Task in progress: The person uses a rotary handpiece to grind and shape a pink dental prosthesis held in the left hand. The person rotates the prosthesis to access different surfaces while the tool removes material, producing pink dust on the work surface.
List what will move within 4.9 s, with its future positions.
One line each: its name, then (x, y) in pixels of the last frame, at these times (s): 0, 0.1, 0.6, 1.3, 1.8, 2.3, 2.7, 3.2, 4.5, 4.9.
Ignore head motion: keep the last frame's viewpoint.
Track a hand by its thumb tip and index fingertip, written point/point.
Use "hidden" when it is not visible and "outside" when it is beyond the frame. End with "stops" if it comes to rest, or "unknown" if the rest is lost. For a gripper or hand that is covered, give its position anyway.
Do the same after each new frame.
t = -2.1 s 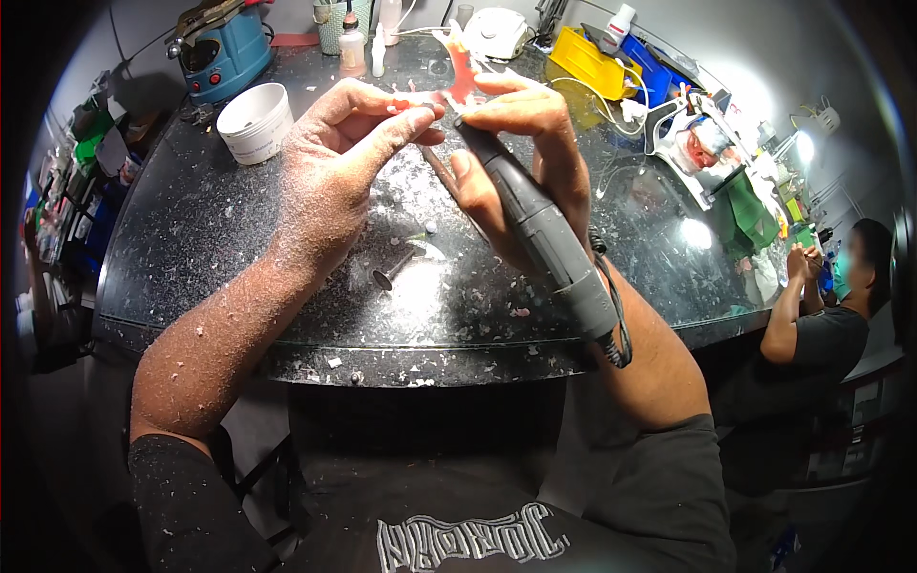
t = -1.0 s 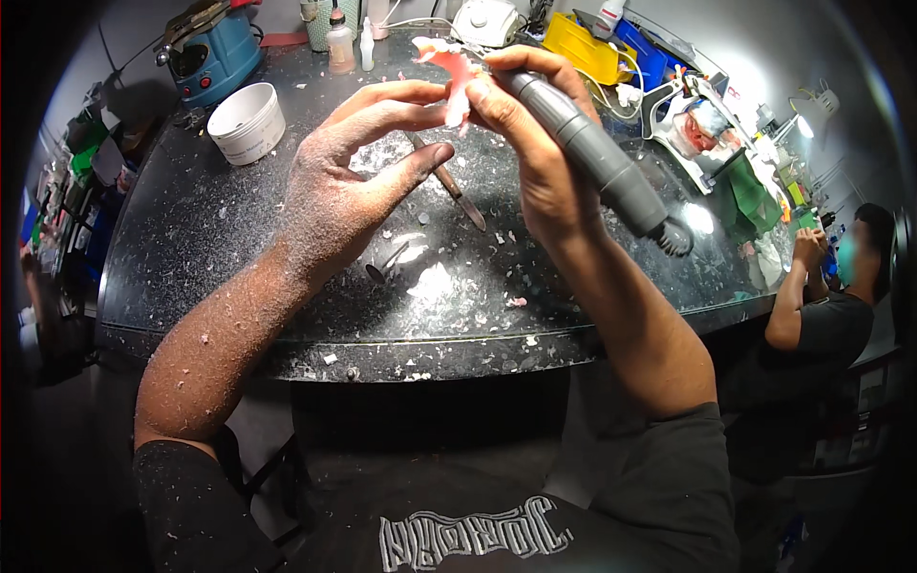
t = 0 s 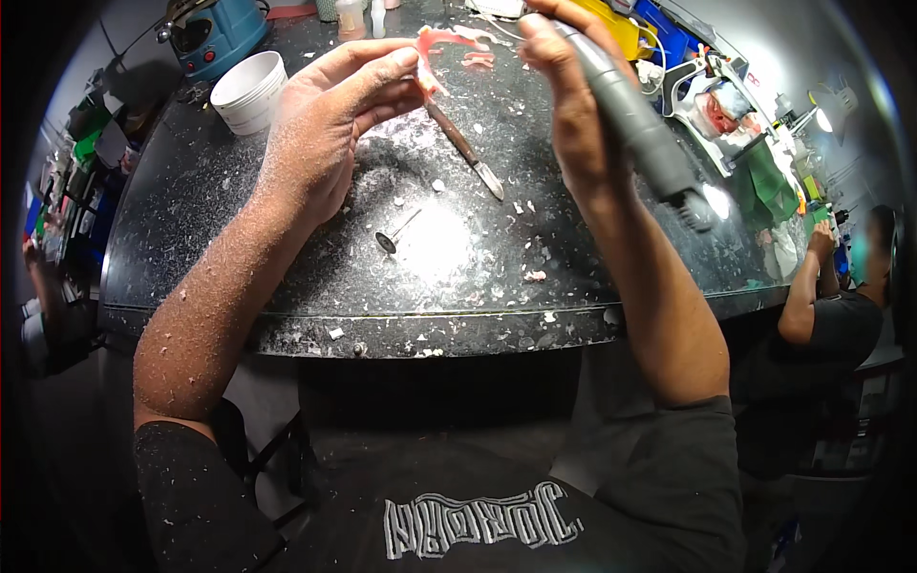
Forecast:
pink dental prosthesis: (430, 42) (425, 38) (437, 52) (440, 57) (443, 63) (441, 63) (443, 66) (435, 67) (419, 74) (425, 74)
dark gray rotary handpiece: (630, 117) (652, 110) (619, 123) (605, 133) (597, 129) (593, 135) (586, 140) (575, 146) (565, 145) (600, 132)
left hand: (402, 54)/(421, 54) (401, 53)/(411, 51) (415, 67)/(425, 59) (419, 67)/(427, 63) (414, 64)/(435, 60) (423, 70)/(437, 59) (393, 50)/(425, 61) (391, 52)/(425, 67) stops
right hand: (508, 43)/(523, 7) (519, 40)/(532, 4) (495, 68)/(497, 39) (479, 74)/(492, 43) (483, 76)/(489, 47) (487, 74)/(493, 40) (472, 88)/(486, 55) (467, 99)/(474, 58) (460, 108)/(463, 59) (483, 97)/(483, 56)

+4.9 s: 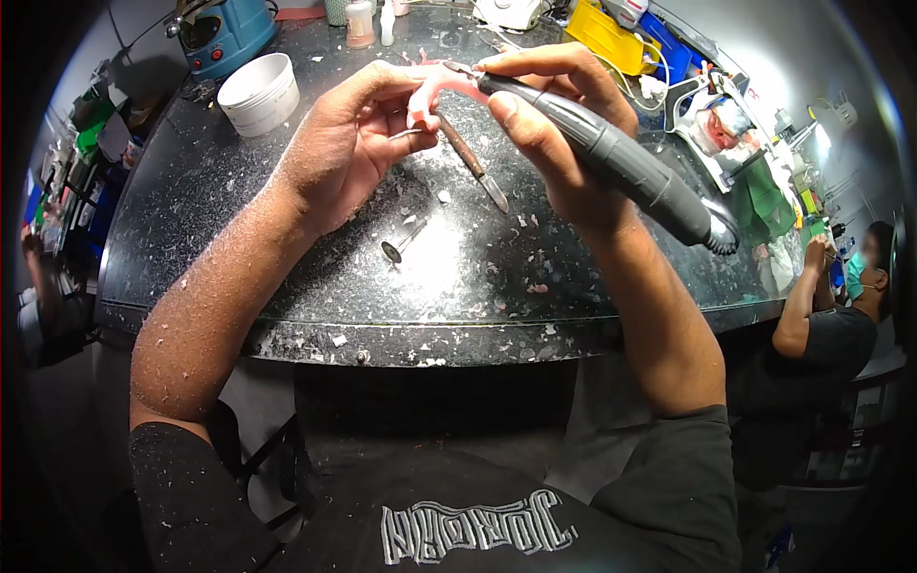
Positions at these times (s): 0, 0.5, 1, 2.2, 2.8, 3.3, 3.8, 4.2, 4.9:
dark gray rotary handpiece: (605, 149) (607, 142) (610, 143) (587, 175) (588, 173) (569, 177) (567, 177) (565, 176) (575, 181)
left hand: (398, 63)/(441, 75) (403, 76)/(439, 81) (406, 74)/(437, 88) (421, 64)/(427, 27) (430, 68)/(429, 25) (415, 57)/(432, 50) stops
right hand: (493, 110)/(494, 70) (499, 114)/(492, 76) (505, 112)/(494, 80) (483, 120)/(492, 71) (490, 120)/(497, 73) (473, 123)/(484, 75) (470, 129)/(479, 81) (467, 132)/(478, 81) (481, 126)/(485, 82)

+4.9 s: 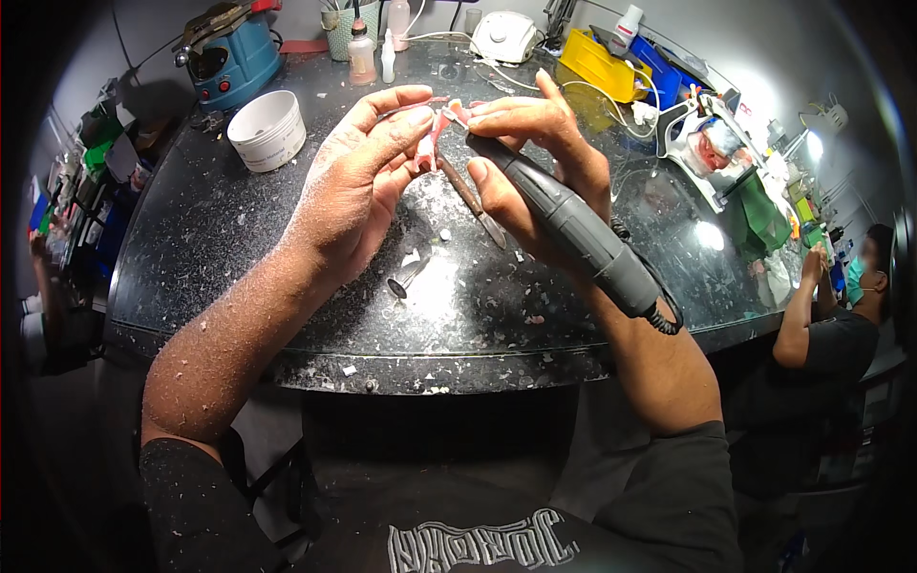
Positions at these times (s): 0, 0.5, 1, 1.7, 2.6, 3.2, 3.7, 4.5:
pink dental prosthesis: (437, 127) (437, 128) (448, 103) (439, 93) (437, 106) (402, 101) (404, 134) (445, 109)
dark gray rotary handpiece: (566, 218) (566, 217) (582, 187) (593, 174) (594, 185) (578, 206) (583, 171) (596, 169)
left hand: (417, 111)/(427, 96) (420, 111)/(427, 98) (420, 115)/(429, 98) (417, 115)/(442, 108) (402, 100)/(427, 105) (412, 111)/(419, 110) (406, 97)/(441, 131) (436, 137)/(443, 105)
right hand: (478, 169)/(480, 128) (476, 171)/(480, 126) (489, 124)/(513, 81) (493, 123)/(509, 83) (494, 137)/(501, 97) (472, 175)/(471, 136) (493, 138)/(488, 110) (510, 132)/(499, 112)

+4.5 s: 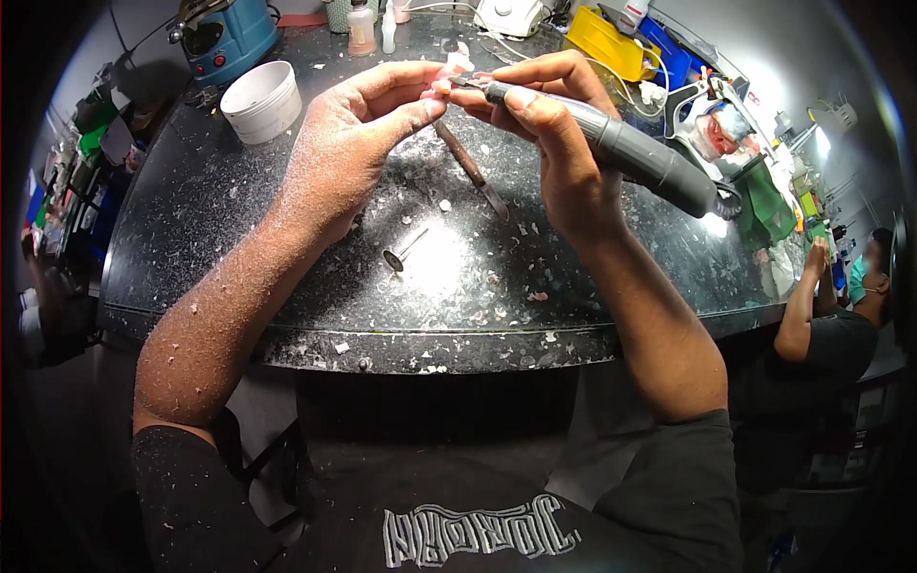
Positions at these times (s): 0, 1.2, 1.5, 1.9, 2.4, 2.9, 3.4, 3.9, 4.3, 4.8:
pink dental prosthesis: (449, 74) (450, 71) (446, 72) (445, 77) (446, 77) (443, 78) (442, 81) (437, 89) stops
dark gray rotary handpiece: (608, 140) (606, 139) (606, 140) (602, 140) (620, 133) (617, 131) (611, 130) (599, 151) (589, 164) (590, 171)
left hand: (438, 103)/(446, 71) (444, 105)/(449, 70) (448, 110)/(447, 73) (448, 112)/(444, 77) (453, 105)/(451, 86) (451, 107)/(450, 84) (451, 112)/(451, 83) (455, 116)/(449, 113) (451, 115)/(448, 114) (448, 107)/(451, 109)
right hand: (518, 97)/(506, 77) (509, 102)/(500, 77) (509, 103)/(502, 77) (504, 104)/(496, 83) (523, 86)/(509, 74) (521, 88)/(506, 74) (519, 92)/(501, 74) (501, 111)/(491, 82) (480, 126)/(482, 88) (478, 126)/(486, 88)

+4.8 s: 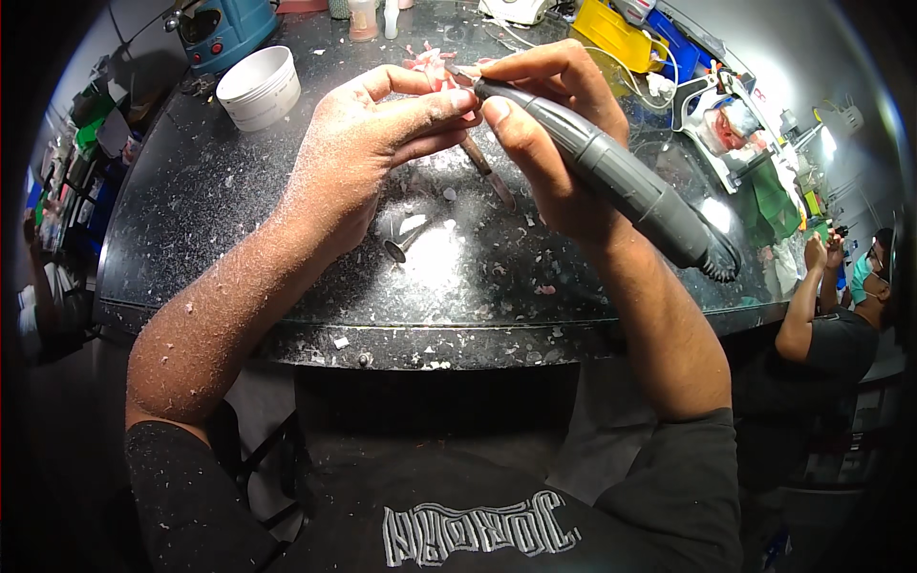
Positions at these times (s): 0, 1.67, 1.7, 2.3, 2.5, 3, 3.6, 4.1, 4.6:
pink dental prosthesis: (437, 73) (471, 65) (472, 65) (473, 56) (467, 47) (462, 51) stops
dark gray rotary handpiece: (602, 162) (600, 148) (600, 149) (631, 151) (609, 165) stops
left hand: (453, 93)/(455, 95) (452, 82)/(456, 52) (454, 81)/(458, 52) (434, 73)/(437, 51) (429, 67)/(432, 49) (431, 66)/(436, 49) (423, 59)/(432, 40) stops
right hand: (485, 112)/(493, 73) (492, 90)/(520, 25) (492, 90)/(521, 26) (537, 77)/(539, 26) (515, 99)/(516, 46) (503, 112)/(504, 63) (504, 115)/(503, 66) (517, 110)/(514, 58) (519, 107)/(515, 59)

